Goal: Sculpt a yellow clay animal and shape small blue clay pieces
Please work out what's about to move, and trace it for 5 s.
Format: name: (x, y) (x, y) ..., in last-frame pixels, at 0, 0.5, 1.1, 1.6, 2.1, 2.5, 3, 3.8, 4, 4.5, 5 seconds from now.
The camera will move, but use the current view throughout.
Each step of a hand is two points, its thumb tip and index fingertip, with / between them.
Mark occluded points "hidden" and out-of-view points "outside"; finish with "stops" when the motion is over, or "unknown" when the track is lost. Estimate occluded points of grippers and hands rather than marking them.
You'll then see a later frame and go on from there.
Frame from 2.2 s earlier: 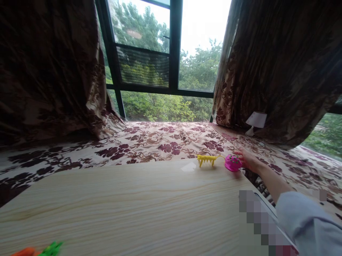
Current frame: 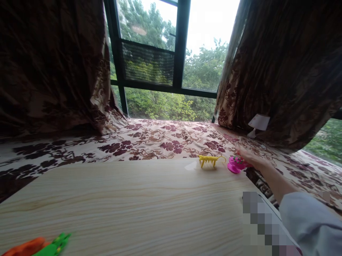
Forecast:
right hand: (236, 150)/(235, 149) (235, 155)/(233, 155) outside/(181, 242) unknown

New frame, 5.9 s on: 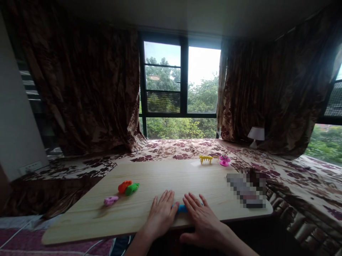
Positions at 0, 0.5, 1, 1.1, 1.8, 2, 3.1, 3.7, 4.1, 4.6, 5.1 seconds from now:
long blue clay roll: (182, 208) (180, 218) (177, 212) (173, 212) (170, 215) (169, 211) (187, 213) (186, 209) (186, 205) (186, 215) (187, 215)
left hand: (178, 204)/(175, 192) (171, 225)/(177, 208) (170, 215)/(170, 208) (169, 215)/(169, 210) (164, 219)/(165, 213) (164, 215)/(165, 212) (179, 230)/(181, 206) (179, 224)/(179, 201) (180, 212)/(177, 194) (179, 237)/(179, 210) (178, 237)/(179, 209)
right hand: (182, 242)/(183, 199) outside/(187, 213) (184, 253)/(182, 203) (176, 254)/(174, 204) outside/(171, 212) (169, 249)/(171, 206) outside/(196, 210) (198, 240)/(195, 203) (196, 227)/(195, 198) outside/(199, 213) (205, 250)/(199, 210)

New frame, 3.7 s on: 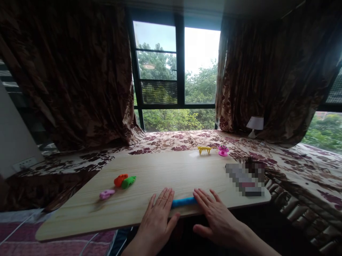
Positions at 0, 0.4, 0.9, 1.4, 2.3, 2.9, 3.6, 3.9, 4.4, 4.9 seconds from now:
long blue clay roll: (182, 202) (183, 198) (183, 208) (183, 207) (177, 198) (173, 218) (172, 219) (158, 203) (147, 199) (161, 204)
small blue clay piece: hidden hidden hidden hidden hidden hidden hidden (212, 182) (224, 162) (180, 192)
left hand: (176, 217)/(176, 193) (177, 205)/(173, 187) (175, 230)/(176, 203) (175, 230)/(175, 202) (173, 209)/(176, 193) (177, 217)/(182, 230) (175, 217)/(177, 231) (162, 197)/(164, 208) (157, 196)/(158, 191) (171, 202)/(172, 198)
right hand: (195, 232)/(192, 195) (193, 219)/(192, 190) (202, 248)/(197, 205) (202, 242)/(197, 202) (196, 195)/(190, 192) (185, 218)/(180, 214) (189, 211)/(187, 214) (208, 181)/(208, 184) (221, 164)/(219, 160) (179, 196)/(178, 198)

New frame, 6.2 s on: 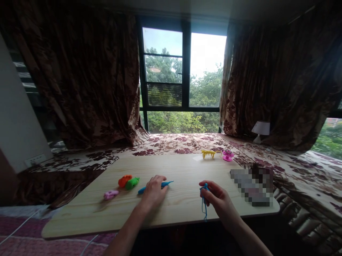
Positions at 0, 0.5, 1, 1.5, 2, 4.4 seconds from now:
small blue clay piece: (205, 189) (187, 207) (189, 211) (177, 219) (170, 218) hidden
left hand: (167, 183)/(169, 180) (181, 202)/(187, 199) (186, 209)/(187, 205) (179, 208)/(180, 200) (174, 210)/(175, 202) unknown
right hand: (203, 188)/(200, 185) (189, 215)/(179, 205) (190, 212)/(185, 211) (180, 231)/(173, 222) (193, 218)/(187, 203) (211, 184)/(207, 176)

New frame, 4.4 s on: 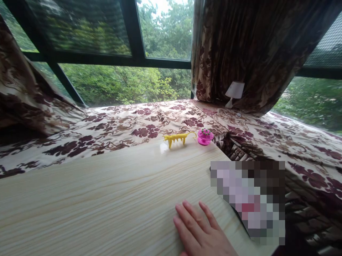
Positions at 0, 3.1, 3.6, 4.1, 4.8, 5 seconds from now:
right hand: (182, 245)/(173, 224) outside unknown

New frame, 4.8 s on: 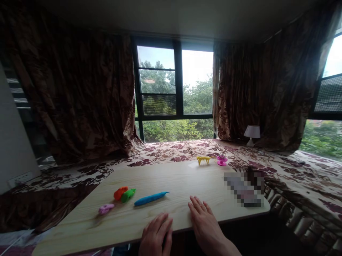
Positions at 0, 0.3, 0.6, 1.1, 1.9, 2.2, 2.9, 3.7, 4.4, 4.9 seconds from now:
left hand: (171, 232)/(173, 220) (171, 233)/(173, 221) (170, 234)/(173, 221) (169, 235)/(172, 221) (170, 236)/(174, 220) (171, 236)/(174, 219) (169, 208)/(172, 203) (170, 210)/(173, 208) stops
right hand: (193, 216)/(187, 203) (179, 197)/(179, 189) (195, 212)/(190, 199) (191, 193)/(190, 186) (197, 208)/(193, 196) (177, 200)/(179, 191) (180, 203)/(179, 193) (184, 192)/(185, 184) (186, 192)/(187, 184) (179, 208)/(178, 198)

